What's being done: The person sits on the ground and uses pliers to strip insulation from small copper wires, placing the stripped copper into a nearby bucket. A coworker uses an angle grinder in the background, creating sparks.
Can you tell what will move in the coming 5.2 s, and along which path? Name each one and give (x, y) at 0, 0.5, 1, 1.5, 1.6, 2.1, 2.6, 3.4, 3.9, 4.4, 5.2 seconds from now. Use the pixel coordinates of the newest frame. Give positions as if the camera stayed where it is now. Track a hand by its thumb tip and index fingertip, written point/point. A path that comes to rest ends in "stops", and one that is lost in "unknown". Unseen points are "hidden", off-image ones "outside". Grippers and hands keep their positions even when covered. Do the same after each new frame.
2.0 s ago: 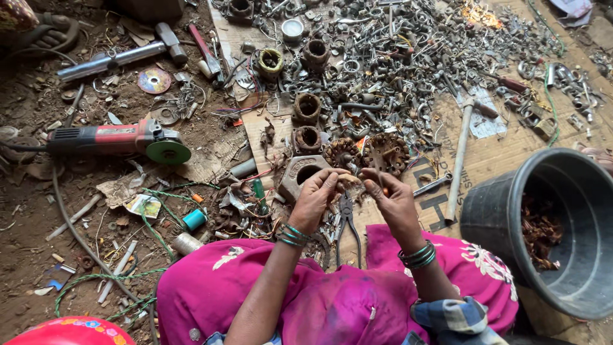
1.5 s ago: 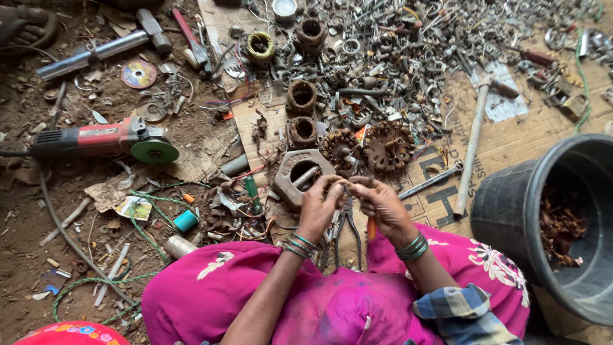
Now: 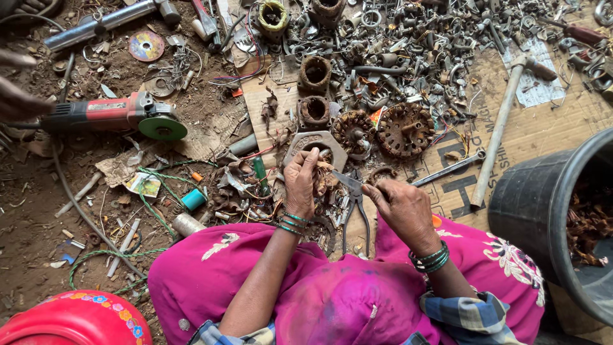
orange-handled knife: (381, 196) (378, 197) (427, 182) (388, 201) (393, 184) (380, 204) (374, 195) (362, 195) (358, 196) (355, 199) (360, 185)
small copper wire bundle: (323, 172) (323, 171) (346, 199) (353, 179) (359, 173) (358, 173) (347, 183) (350, 189) (349, 188) (344, 197) (351, 190)
left hand: (314, 151)/(319, 158) (315, 152)/(321, 162) (346, 171)/(357, 187) (341, 169)/(354, 175) (343, 167)/(357, 174) (357, 177)/(352, 164) (348, 181)/(343, 182) (353, 186)/(343, 186) (346, 187)/(335, 190) (349, 195)/(334, 197) (359, 191)/(364, 198)
right hand: (365, 188)/(379, 194) (366, 186)/(379, 197) (438, 152)/(419, 168) (372, 178)/(364, 185) (381, 172)/(373, 179) (378, 171)/(370, 190) (360, 189)/(364, 189) (353, 197)/(349, 198) (350, 204)/(348, 204) (350, 209)/(344, 211) (354, 177)/(356, 166)

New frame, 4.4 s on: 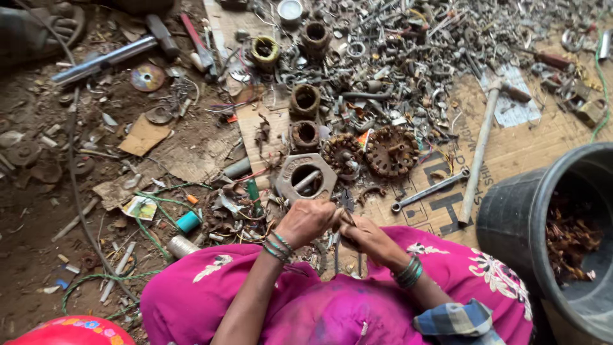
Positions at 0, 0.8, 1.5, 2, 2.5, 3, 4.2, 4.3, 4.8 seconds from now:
orange-handled knife: (349, 218) (353, 204) (360, 203) (349, 201) (351, 202) (359, 204) (358, 193) (354, 193) (381, 197)
small copper wire bundle: (338, 217) (345, 210) (357, 206) (347, 206) (349, 210) (353, 211) (346, 203) (344, 209) (320, 204)
left hand: (342, 214)/(328, 216) (353, 210)/(358, 217) (361, 208)/(358, 217) (343, 198)/(347, 211) (352, 202)/(352, 217) (355, 204)/(356, 222) (350, 205)/(344, 218) (344, 204)/(346, 213) (318, 197)/(324, 196)
right hand: (344, 228)/(338, 230) (347, 197)/(348, 186) (367, 190)/(356, 196) (348, 191)/(342, 185) (350, 190)/(346, 185) (353, 193)/(348, 189) (353, 185)/(343, 190) (345, 190)/(343, 181) (386, 185)/(379, 185)

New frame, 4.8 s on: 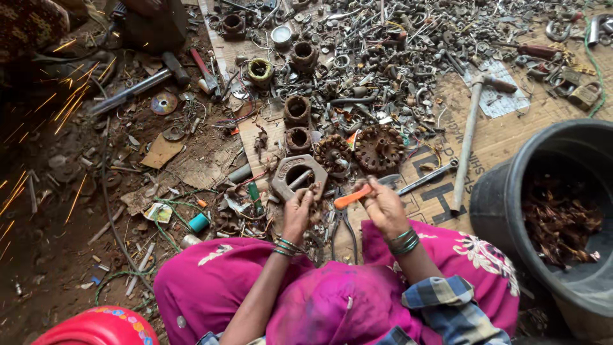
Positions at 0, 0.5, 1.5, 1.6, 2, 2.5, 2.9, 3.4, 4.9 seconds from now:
orange-handled knife: (370, 189) (362, 194) (365, 199) (363, 200) (366, 195) (360, 206) (366, 212) (353, 212) (346, 211)
small copper wire bundle: (312, 198) (323, 194) (338, 198) (337, 196) (338, 203) (314, 203) (308, 203) (312, 200) (330, 204)
left hand: (309, 191)/(316, 191) (319, 196)/(322, 196) (339, 198)/(334, 197) (336, 198)/(332, 195) (335, 200)/(343, 200) (306, 195)/(311, 195) (301, 192)/(303, 191) (304, 190)/(310, 193) (327, 191)/(328, 198)
right hand: (373, 177)/(368, 178) (348, 197)/(344, 193) (346, 192)/(346, 189) (344, 193)/(345, 190) (348, 191)/(344, 186) (339, 200)/(338, 191) (336, 206)/(334, 200) (336, 206)/(340, 203) (343, 203)/(339, 206)

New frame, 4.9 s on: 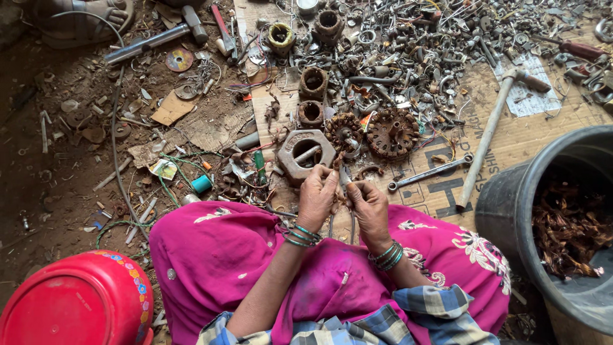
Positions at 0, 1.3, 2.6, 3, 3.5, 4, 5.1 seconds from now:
orange-handled knife: (352, 195) (390, 194) (388, 194) (374, 195) (364, 200) (429, 171) (359, 200)
small copper wire bundle: (337, 186) (330, 188) (333, 188) (330, 186) (332, 179) (342, 199) (344, 179)
left hand: (336, 172)/(336, 179) (332, 181)/(327, 193) (339, 187)/(344, 200) (329, 181)/(338, 191) (333, 180)/(333, 183) (341, 201)/(344, 207) (337, 180)/(335, 174)
right hand: (350, 186)/(346, 189) (358, 188)/(366, 182) (356, 191)/(362, 186) (346, 191)/(349, 185) (348, 191)/(345, 190) (417, 165)/(415, 158) (344, 187)/(341, 183)

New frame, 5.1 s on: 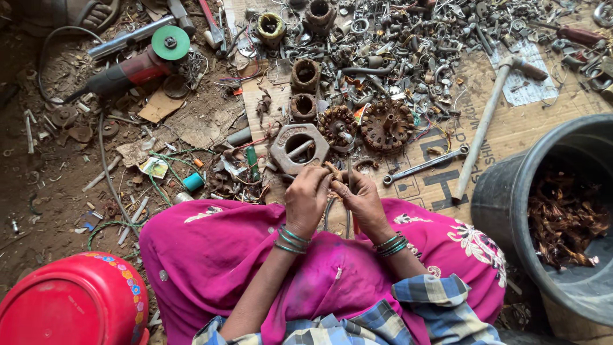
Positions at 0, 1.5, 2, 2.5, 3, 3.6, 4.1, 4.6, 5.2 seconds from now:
orange-handled knife: (352, 196) (360, 190) (360, 209) (362, 200) (363, 194) stops
left hand: (329, 177)/(327, 171) (337, 180)/(344, 182) (345, 180)/(347, 182) (330, 180)/(328, 164) (328, 183)/(328, 177) (299, 170)/(294, 160) (322, 189)/(330, 178) (327, 182)/(325, 178) (321, 179)/(322, 176)
right hand: (336, 184)/(334, 179) (346, 178)/(342, 171) (353, 174)/(346, 176) (347, 178)/(338, 175) (342, 183)/(334, 178) (342, 186)/(337, 183) (341, 189)/(337, 182) (338, 189)/(348, 196) (336, 188)/(334, 179)

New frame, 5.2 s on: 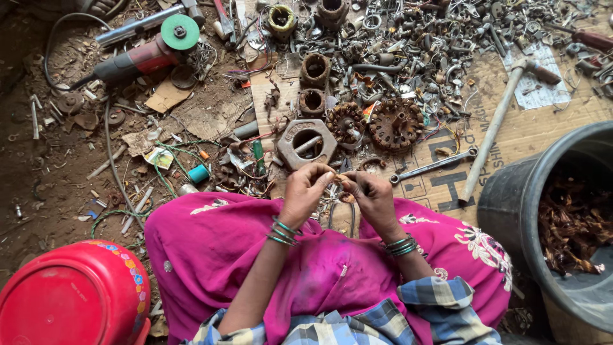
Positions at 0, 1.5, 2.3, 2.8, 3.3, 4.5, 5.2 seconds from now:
orange-handled knife: (368, 190) (361, 198) (371, 189) (363, 190) (380, 177) (376, 187) (365, 191)
small copper wire bundle: (341, 180) (331, 192) (348, 182) (343, 185) (358, 176) (347, 182) (341, 187)
left hand: (329, 174)/(331, 172) (326, 187)/(323, 184) (336, 182)/(342, 178) (340, 186)/(343, 198) (359, 188)/(358, 187) (334, 177)/(331, 168) (334, 183)/(328, 180)
right hand: (344, 184)/(343, 175) (338, 199)/(332, 185) (350, 181)/(351, 175) (348, 185)/(348, 174) (366, 171)/(366, 171) (351, 193)/(350, 185) (345, 200)/(346, 188)

